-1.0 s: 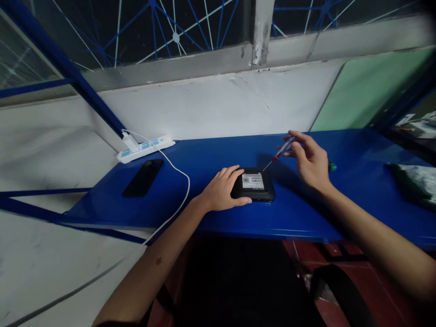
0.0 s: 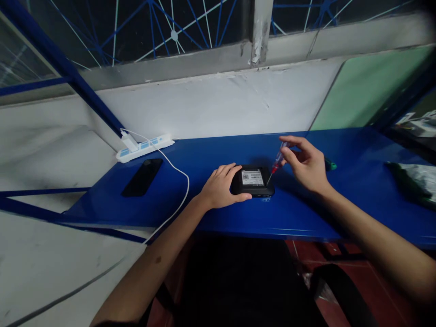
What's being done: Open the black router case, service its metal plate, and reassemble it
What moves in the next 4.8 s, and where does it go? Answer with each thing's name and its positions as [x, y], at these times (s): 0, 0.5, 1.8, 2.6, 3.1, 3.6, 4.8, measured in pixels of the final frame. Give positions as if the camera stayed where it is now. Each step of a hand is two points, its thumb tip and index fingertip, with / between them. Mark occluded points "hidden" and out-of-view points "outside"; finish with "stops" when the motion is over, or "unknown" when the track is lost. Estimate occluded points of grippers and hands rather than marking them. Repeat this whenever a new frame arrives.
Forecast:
small red and clear screwdriver: [277, 164] [277, 164] [278, 164] [278, 165] [278, 164] [278, 163] [262, 165]
right hand: [282, 150]/[280, 139] [286, 147]/[283, 136] [287, 147]/[281, 139] [281, 150]/[281, 142] [289, 145]/[281, 138] [289, 146]/[281, 138] [268, 162]/[270, 147]

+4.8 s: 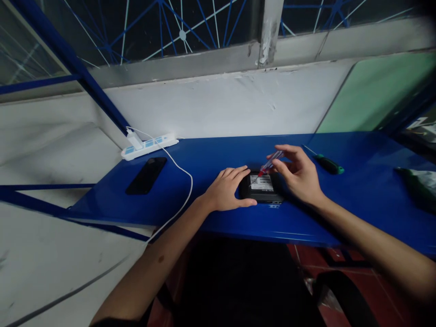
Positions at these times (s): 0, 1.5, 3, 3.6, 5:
small red and clear screwdriver: [267, 167] [266, 167] [266, 168] [266, 169] [287, 155]
right hand: [274, 164]/[276, 149] [282, 161]/[274, 147] [278, 162]/[275, 144] [275, 166]/[272, 147] [295, 146]/[301, 133]

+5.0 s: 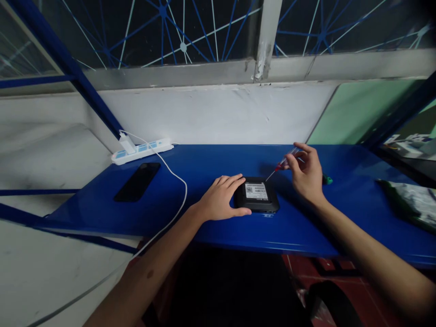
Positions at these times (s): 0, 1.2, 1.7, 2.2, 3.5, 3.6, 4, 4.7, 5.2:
small red and clear screwdriver: [281, 164] [279, 163] [280, 165] [281, 165] [281, 165] [281, 165] [283, 165] [280, 175] [279, 175]
right hand: [288, 156]/[294, 144] [286, 155]/[290, 143] [286, 155]/[293, 147] [288, 154]/[293, 147] [288, 153]/[292, 148] [289, 153]/[292, 146] [290, 154]/[295, 141] [283, 161]/[285, 151] [286, 160]/[289, 149]

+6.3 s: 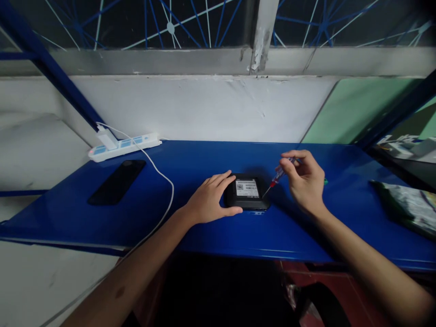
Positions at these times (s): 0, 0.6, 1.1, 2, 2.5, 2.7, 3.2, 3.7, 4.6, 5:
small red and clear screwdriver: [276, 178] [276, 179] [277, 177] [277, 178] [278, 175] [267, 168] [252, 172] stops
right hand: [281, 161]/[283, 158] [284, 159]/[286, 154] [285, 159]/[283, 156] [291, 157]/[284, 151] [287, 155]/[287, 141] [274, 153]/[274, 141] [258, 159]/[257, 148] [257, 161]/[259, 156] [267, 158]/[258, 153] [260, 160]/[257, 155]

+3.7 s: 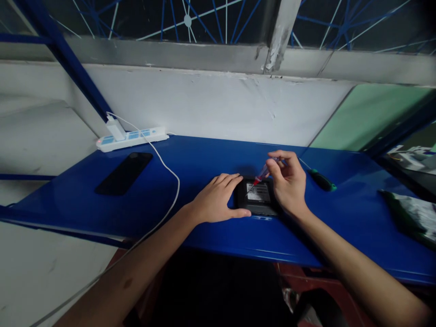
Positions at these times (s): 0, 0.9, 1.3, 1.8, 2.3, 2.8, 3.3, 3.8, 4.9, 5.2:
small red and clear screwdriver: [261, 175] [262, 174] [262, 175] [262, 175] [262, 175] [261, 176] [262, 176] [262, 175] [279, 172] [286, 180]
right hand: [267, 161]/[269, 157] [278, 159]/[268, 153] [270, 161]/[267, 155] [276, 159]/[269, 153] [278, 159]/[268, 152] [272, 160]/[268, 155] [277, 158]/[268, 152] [275, 159]/[267, 151] [275, 167]/[278, 163] [297, 161]/[298, 160]

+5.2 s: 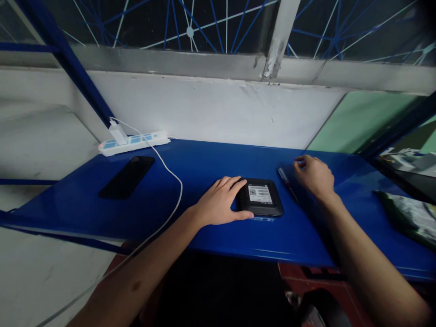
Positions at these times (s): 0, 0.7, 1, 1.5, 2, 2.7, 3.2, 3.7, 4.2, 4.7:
green and black screwdriver: [317, 177] [314, 172] [317, 166] [307, 156] [306, 162] [302, 167] [327, 177] [333, 200] [323, 215] [324, 209]
left hand: [254, 217]/[247, 181] [254, 219]/[250, 186] [253, 219]/[250, 186] [249, 213]/[244, 184] stops
right hand: [296, 163]/[297, 162] [314, 181]/[308, 171] [307, 168]/[312, 160] [307, 156]/[305, 151] [307, 152]/[307, 148] [298, 157]/[297, 152] [316, 174]/[331, 163] [330, 199]/[346, 193] [320, 219]/[321, 213] [318, 211]/[316, 205]

